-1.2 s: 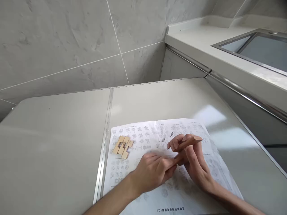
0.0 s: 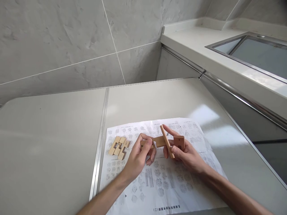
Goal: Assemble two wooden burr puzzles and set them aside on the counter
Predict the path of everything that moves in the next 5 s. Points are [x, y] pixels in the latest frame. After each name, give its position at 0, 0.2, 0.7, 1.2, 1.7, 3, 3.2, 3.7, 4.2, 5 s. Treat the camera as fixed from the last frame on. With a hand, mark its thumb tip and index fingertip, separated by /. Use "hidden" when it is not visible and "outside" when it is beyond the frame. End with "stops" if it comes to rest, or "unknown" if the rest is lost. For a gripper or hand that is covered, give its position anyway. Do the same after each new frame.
brown flat-slat wooden cross puzzle: [163, 142] [164, 141] [165, 142] [164, 142] [164, 144] [162, 145] [162, 144] [151, 136] stops
brown slotted wooden slat: [179, 143] [179, 142] [179, 142] [179, 142] [177, 144] [174, 143] [174, 142] [176, 139] [176, 148] [166, 137]
left hand: [152, 138]/[151, 147] [152, 138]/[151, 147] [152, 140]/[149, 149] [153, 140]/[150, 149] [154, 141]/[150, 150] [160, 144]/[162, 153] [158, 144]/[162, 152] [151, 138]/[157, 148] [151, 136]/[159, 140] [154, 138]/[163, 142]
right hand: [169, 147]/[160, 126] [169, 146]/[160, 126] [169, 147]/[159, 128] [169, 148]/[159, 127] [168, 149]/[156, 131] [167, 149]/[169, 159] [167, 148]/[169, 159] [175, 129]/[171, 139] [177, 135]/[172, 138] [171, 138]/[168, 135]

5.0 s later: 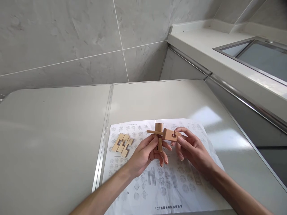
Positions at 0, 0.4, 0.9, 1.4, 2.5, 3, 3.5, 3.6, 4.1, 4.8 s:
brown flat-slat wooden cross puzzle: [159, 134] [165, 139] [165, 144] [167, 145] [166, 139] [181, 119] [191, 117] stops
brown slotted wooden slat: [171, 136] [167, 139] [164, 143] [164, 143] [161, 135] hidden hidden hidden hidden hidden
left hand: [160, 136]/[168, 141] [164, 142]/[172, 152] [174, 158]/[173, 167] [175, 160]/[174, 170] [165, 143]/[166, 159] [165, 141]/[163, 154] [164, 141]/[160, 152] [164, 142]/[159, 152] [165, 144]/[162, 153] [165, 147]/[159, 157]
right hand: [177, 137]/[173, 134] [174, 140]/[170, 137] [173, 142]/[169, 142] [173, 144]/[169, 146] [172, 146]/[171, 152] [183, 125]/[183, 133] [190, 121]/[188, 123] [186, 124]/[185, 127] [173, 138]/[175, 143] [170, 147]/[171, 152]

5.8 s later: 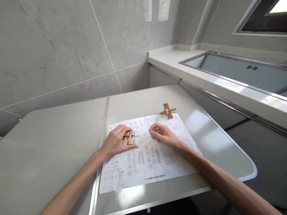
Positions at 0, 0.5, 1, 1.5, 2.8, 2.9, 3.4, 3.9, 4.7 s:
pale notched-block burr puzzle: [128, 138] [145, 138] [137, 136] [139, 133] [138, 135] [139, 136] [138, 136] [133, 129] [135, 130]
pale notched wooden block marked 3: hidden hidden [148, 137] [146, 128] [141, 136] [141, 135] [141, 134] [133, 126] [136, 128]
pale notched wooden block marked 2: hidden hidden [143, 137] [143, 137] [143, 137] [143, 137] [143, 137] [143, 137] [146, 130]
left hand: [138, 147]/[133, 133] [156, 149]/[149, 130] [143, 145]/[140, 129] [144, 140]/[141, 127] [144, 145]/[142, 129] [144, 146]/[143, 131] [143, 145]/[142, 131] [139, 135]/[135, 124] [141, 139]/[137, 125]
right hand: [149, 131]/[151, 134] [151, 133]/[152, 134] [148, 144]/[150, 140] [149, 131]/[148, 133] [146, 137]/[143, 134] [147, 136]/[143, 134] [147, 135]/[144, 134] [145, 140]/[144, 127] [147, 128]/[142, 129]

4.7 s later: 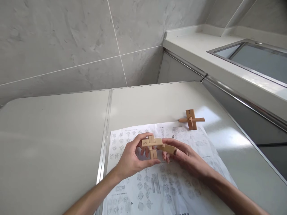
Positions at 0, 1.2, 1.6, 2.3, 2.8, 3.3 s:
pale notched-block burr puzzle: [152, 146] [156, 157] [157, 161] [157, 157] [173, 126] [177, 123]
pale notched wooden block marked 3: [152, 142] [157, 152] [159, 157] [154, 155] hidden hidden
pale notched wooden block marked 2: [168, 149] [164, 161] [162, 165] [161, 159] hidden hidden
left hand: [161, 163]/[154, 137] [165, 179]/[161, 147] [166, 187]/[166, 153] [165, 177]/[163, 147] [160, 156]/[154, 135] [158, 151]/[158, 147]
right hand: [173, 150]/[161, 144] [166, 170]/[152, 153] [164, 174]/[152, 157] [162, 155]/[165, 168] [174, 129]/[174, 140] [171, 133]/[171, 141]

